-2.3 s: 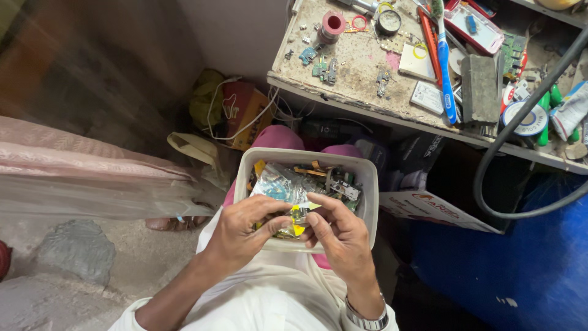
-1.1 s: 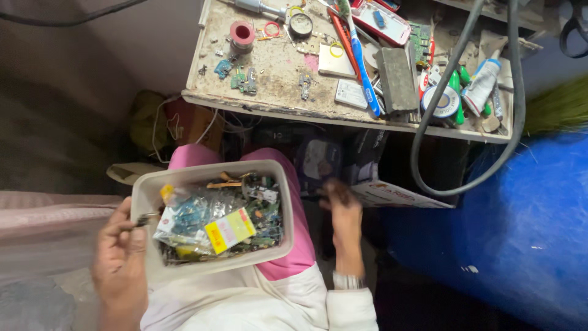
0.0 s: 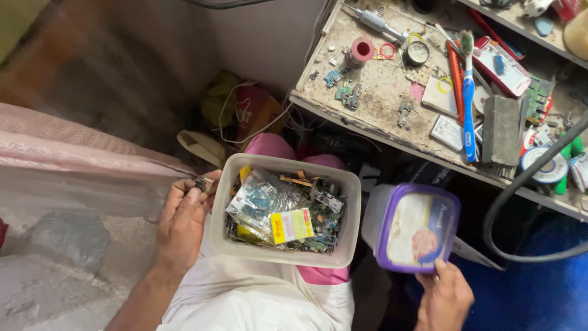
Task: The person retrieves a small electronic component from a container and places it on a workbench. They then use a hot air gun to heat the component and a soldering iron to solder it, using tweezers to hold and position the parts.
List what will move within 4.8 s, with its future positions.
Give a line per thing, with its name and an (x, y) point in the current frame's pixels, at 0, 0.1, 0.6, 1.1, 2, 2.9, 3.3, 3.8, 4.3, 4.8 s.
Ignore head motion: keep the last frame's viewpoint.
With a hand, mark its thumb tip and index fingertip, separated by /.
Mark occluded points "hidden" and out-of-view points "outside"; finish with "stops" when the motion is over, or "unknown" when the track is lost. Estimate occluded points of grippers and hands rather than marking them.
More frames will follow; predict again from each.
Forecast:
translucent plastic parts tub: (286, 211) (286, 209) (323, 201) (313, 189) (349, 162) (363, 169) (367, 171) (391, 169) hidden hidden
purple-lidded Amul ice cream tub: (415, 228) (415, 237) (453, 224) (340, 184) (374, 162) (379, 174) (380, 176) (395, 183) stops
small green circuit board: (204, 184) (207, 185) (256, 182) (268, 173) (302, 158) (365, 162) (371, 160) (375, 140) (374, 141) (370, 144)
grey rectangular block: (501, 131) (501, 131) (501, 131) (501, 131) (501, 131) (501, 131) (501, 131) (510, 134) (508, 137) (394, 133)
left hand: (196, 191)/(198, 187) (199, 193)/(204, 185) (245, 189)/(253, 180) (257, 182)/(258, 177) (292, 164)/(294, 157) (332, 174)/(347, 164) (339, 170)/(352, 162) (345, 158)/(358, 149) (341, 164)/(359, 152) (343, 164)/(362, 150)
right hand: (441, 258)/(433, 257) (449, 274)/(442, 272) (487, 275)/(483, 279) (368, 228)/(375, 233) (402, 187)/(407, 181) (386, 188)/(393, 184) (391, 181)/(396, 179) (491, 167)/(531, 160) (482, 165)/(528, 159) (383, 163)/(417, 146)

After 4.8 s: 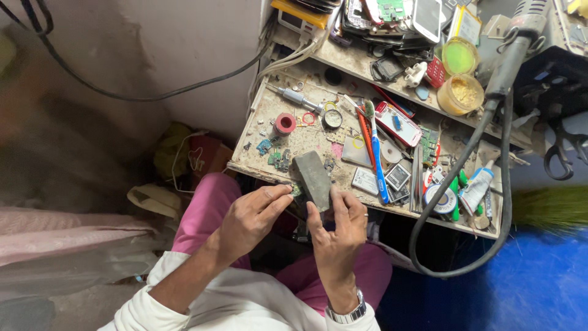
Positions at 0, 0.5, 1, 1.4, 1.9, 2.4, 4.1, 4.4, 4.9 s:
metal tweezers: (414, 179) (414, 179) (414, 179) (418, 179) (371, 244) (284, 294) hidden hidden hidden
left hand: (278, 208)/(290, 195) (274, 208)/(270, 198) (230, 246)/(233, 233) (232, 246)/(235, 234) (268, 250)/(269, 233) (279, 289)/(280, 295) unknown
right hand: (311, 204)/(335, 187) (392, 200)/(407, 196) (418, 178)/(426, 179) (427, 168)/(431, 172) (363, 222)/(362, 222) (288, 288)/(292, 275) (572, 102)/(587, 105) (509, 108)/(527, 115) (516, 112)/(536, 105)

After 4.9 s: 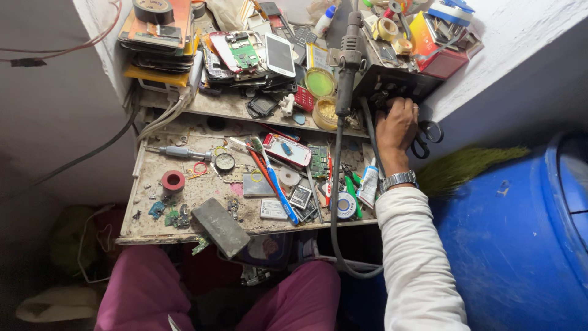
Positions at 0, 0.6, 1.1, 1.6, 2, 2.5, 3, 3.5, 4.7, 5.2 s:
metal tweezers: hidden (165, 326) (181, 318) (213, 303) (273, 284) (275, 293) (223, 284) (216, 287) (220, 280) (220, 278)
hot air gun with hose: (350, 63) (350, 63) (355, 61) (284, 173) (280, 246) (284, 252) (296, 242) (218, 203) (201, 196) (201, 193)
right hand: (382, 113)/(392, 105) (376, 106)/(390, 100) (352, 90)/(367, 84) (303, 230)/(320, 209) (289, 321)/(310, 315) (287, 299)/(300, 286) (342, 279)/(352, 234) (229, 173)/(249, 169) (195, 164)/(218, 167) (195, 161)/(219, 162)

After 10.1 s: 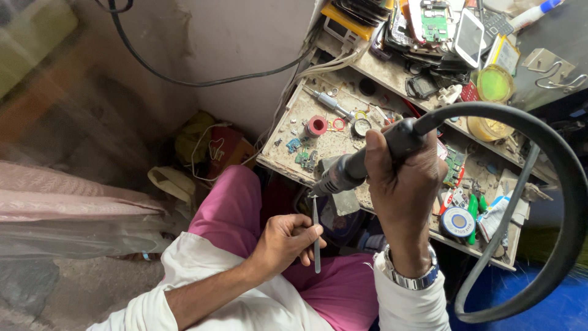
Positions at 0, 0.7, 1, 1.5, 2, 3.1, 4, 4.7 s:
hot air gun with hose: (362, 163) (360, 160) (365, 161) (364, 164) (354, 163) stops
right hand: (372, 133)/(388, 138) (370, 132)/(388, 135) (373, 132)/(392, 138) (373, 135)/(395, 139) (361, 136)/(382, 140) stops

